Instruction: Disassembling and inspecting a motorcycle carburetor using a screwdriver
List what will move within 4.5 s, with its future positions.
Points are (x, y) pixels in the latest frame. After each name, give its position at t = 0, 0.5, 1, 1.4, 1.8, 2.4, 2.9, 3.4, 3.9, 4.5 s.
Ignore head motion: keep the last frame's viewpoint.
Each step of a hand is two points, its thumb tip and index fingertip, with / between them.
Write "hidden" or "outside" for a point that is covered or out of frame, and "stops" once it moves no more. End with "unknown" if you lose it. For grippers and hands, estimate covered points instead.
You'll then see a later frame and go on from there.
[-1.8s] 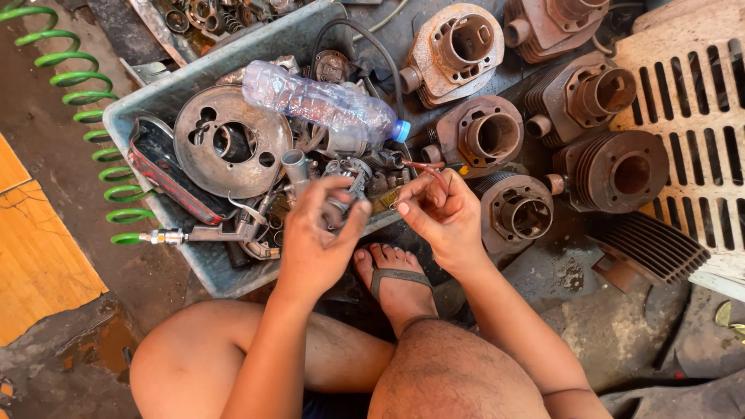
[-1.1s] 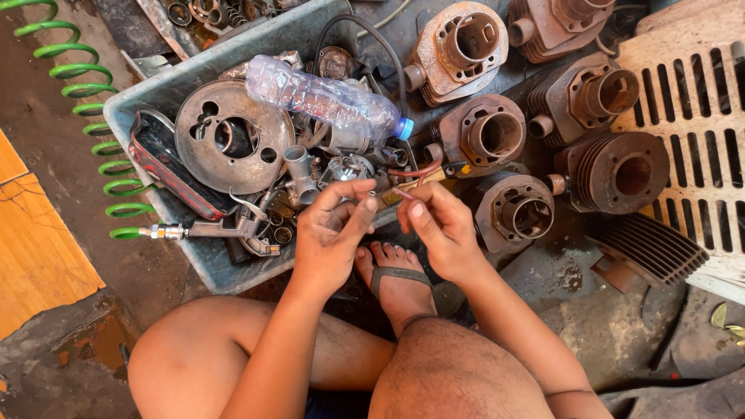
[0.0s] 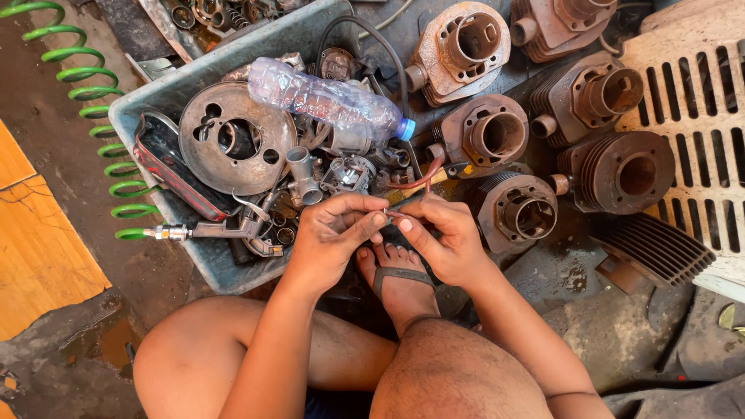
thin red rubber hose with clip: (424, 179) (421, 181) (419, 183) (415, 181) (386, 170) (375, 168) (369, 156) (362, 165) (375, 171) (369, 173)
left hand: (381, 216)/(384, 205) (390, 225)/(391, 203) (392, 226)/(393, 213) (390, 224)/(392, 213) (394, 218)/(393, 207) (401, 221)/(409, 203) (400, 233)/(400, 233) (400, 240)/(396, 251) (408, 242)/(396, 253) (414, 237)/(398, 240)
right hand: (400, 215)/(392, 222) (406, 213)/(398, 226) (405, 217)/(396, 231) (403, 217)/(393, 230) (411, 219)/(402, 201) (412, 223)/(412, 206) (411, 231)/(411, 225) (413, 233)/(414, 232) (414, 236)/(418, 236) (417, 241)/(421, 233)

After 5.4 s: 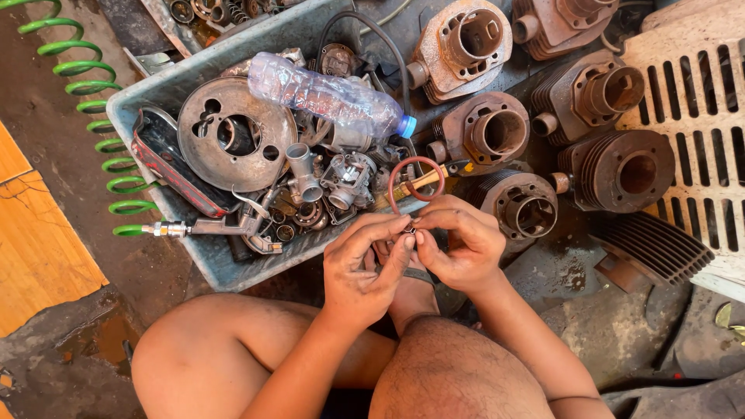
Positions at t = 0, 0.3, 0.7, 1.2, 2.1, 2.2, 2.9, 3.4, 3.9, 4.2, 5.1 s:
thin red rubber hose with clip: (416, 159) (419, 153) (414, 230) (377, 188) (375, 196) (373, 193) (378, 191) (377, 192) (372, 191) (379, 211) (393, 180)
left hand: (409, 232)/(410, 219) (405, 230)/(412, 214) (400, 224)/(403, 209) (407, 227)/(406, 214) (391, 237)/(384, 236) (389, 238)/(384, 239) (391, 243)/(388, 236) (392, 245)/(388, 241) (388, 247)/(385, 245) (382, 245)/(382, 243) (378, 235)/(378, 229)
right hand: (415, 228)/(418, 225) (416, 226)/(414, 222) (424, 216)/(420, 210) (419, 215)/(409, 208) (392, 236)/(395, 233) (392, 237)/(394, 233) (394, 237)/(396, 233) (393, 243)/(398, 238) (391, 242)/(396, 243) (392, 238)/(394, 241) (388, 226)/(385, 220)

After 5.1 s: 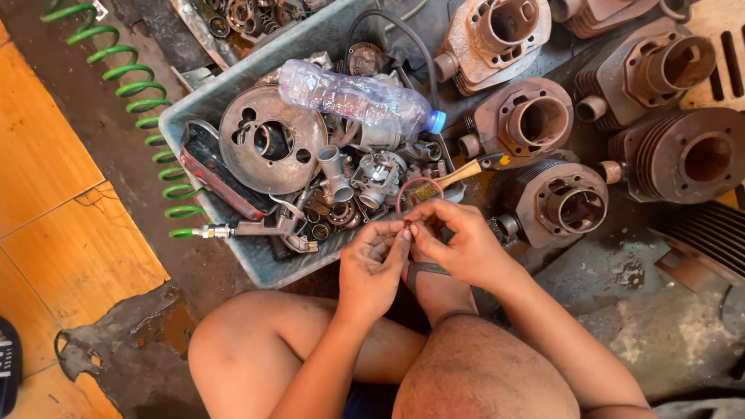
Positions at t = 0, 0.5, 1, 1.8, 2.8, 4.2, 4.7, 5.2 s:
thin red rubber hose with clip: (419, 180) (427, 189) (410, 179) (386, 170) (370, 155) (373, 152) (405, 194) (434, 210)
left hand: (405, 236)/(406, 230) (405, 236)/(410, 232) (406, 234)/(408, 229) (409, 238)/(406, 231) (401, 237)/(400, 229) (404, 236)/(401, 219) (402, 231)/(396, 210) (402, 231)/(400, 220)

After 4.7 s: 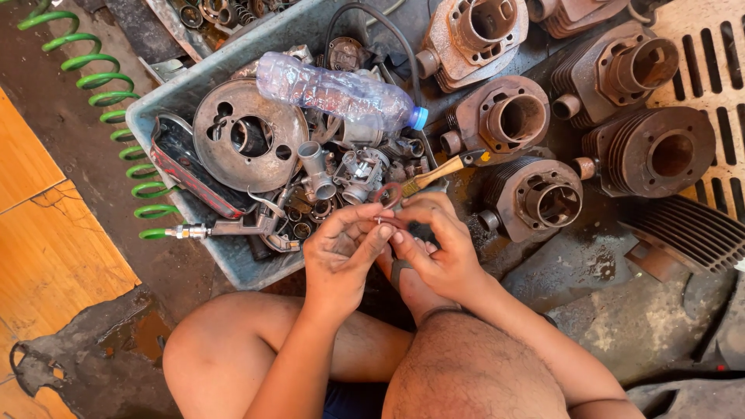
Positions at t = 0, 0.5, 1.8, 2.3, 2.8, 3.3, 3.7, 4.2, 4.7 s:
thin red rubber hose with clip: (390, 190) (419, 205) (427, 200) (430, 205) (468, 181) (465, 173) (460, 179) (453, 186) (444, 190)
silver motorcycle carburetor: (361, 173) (361, 173) (365, 176) (383, 189) (381, 202) (387, 206) (370, 186) (373, 191) (375, 196)
left hand: (388, 228)/(381, 206) (387, 227)/(385, 217) (385, 193)/(345, 171) (408, 203)/(371, 187) (406, 216)/(358, 178) (401, 224)/(375, 180) (387, 197)/(361, 177) (343, 170)/(363, 176) (342, 176)/(385, 189)
right hand: (398, 233)/(397, 211) (407, 227)/(403, 216) (444, 199)/(435, 191) (442, 198)/(433, 191) (466, 190)/(463, 181) (442, 201)/(435, 191) (446, 197)/(439, 187) stops

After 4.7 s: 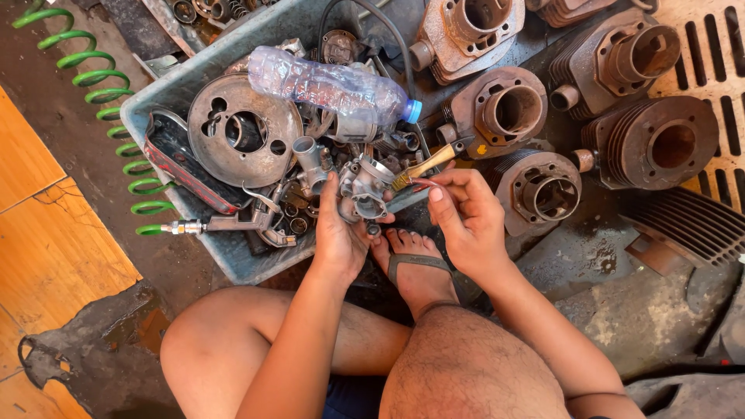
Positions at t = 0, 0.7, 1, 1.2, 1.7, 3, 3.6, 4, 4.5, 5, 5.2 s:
thin red rubber hose with clip: (432, 185) (427, 190) (445, 176) (446, 175) (428, 186) (424, 186) (422, 189) (423, 189) (424, 199) (438, 185) (440, 183)
silver motorcycle carburetor: (364, 191) (364, 190) (370, 186) (371, 181) (372, 180) (373, 185) (373, 185) (373, 185) (378, 191) (378, 198) (378, 198)
left hand: (331, 172)/(376, 185) (330, 175)/(376, 185) (342, 179)/(356, 185) (355, 182)/(354, 188) (362, 182)/(356, 186) (386, 205)/(348, 167) (389, 208)/(346, 171) (388, 207)/(344, 171) (397, 219)/(354, 182) (395, 226)/(351, 188) (395, 226)/(349, 189)
right hand: (436, 192)/(431, 183) (418, 197)/(416, 193) (423, 198)/(420, 191) (421, 198)/(419, 191) (425, 187)/(420, 181) (439, 184)/(428, 184) (440, 182)/(427, 188) (437, 182)/(429, 186) (437, 191)/(426, 192) (434, 199)/(424, 202) (430, 201)/(421, 202)

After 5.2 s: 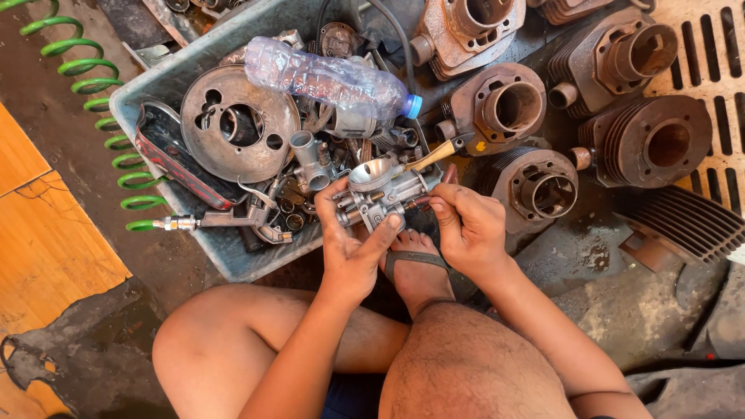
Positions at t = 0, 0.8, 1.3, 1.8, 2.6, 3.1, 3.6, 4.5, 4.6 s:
thin red rubber hose with clip: (447, 178) (448, 178) (426, 186) (415, 184) (420, 182) (405, 164) (383, 151) (410, 198) (410, 198)
silver motorcycle carburetor: (382, 193) (383, 193) (376, 182) (362, 187) (367, 188) (371, 188) (381, 195) (376, 191) (376, 191)
left hand: (400, 222)/(352, 184) (399, 220)/(351, 184) (391, 211)/(341, 173) (389, 210)/(331, 179) (398, 213)/(338, 183) (396, 216)/(336, 184) (397, 218)/(351, 182) (393, 221)/(346, 180) (393, 219)/(346, 178)
right hand: (436, 196)/(426, 198) (432, 200)/(421, 204) (428, 193)/(424, 184) (406, 207)/(399, 192) (413, 215)/(406, 198) (414, 206)/(414, 193) (411, 206)/(408, 202) stops

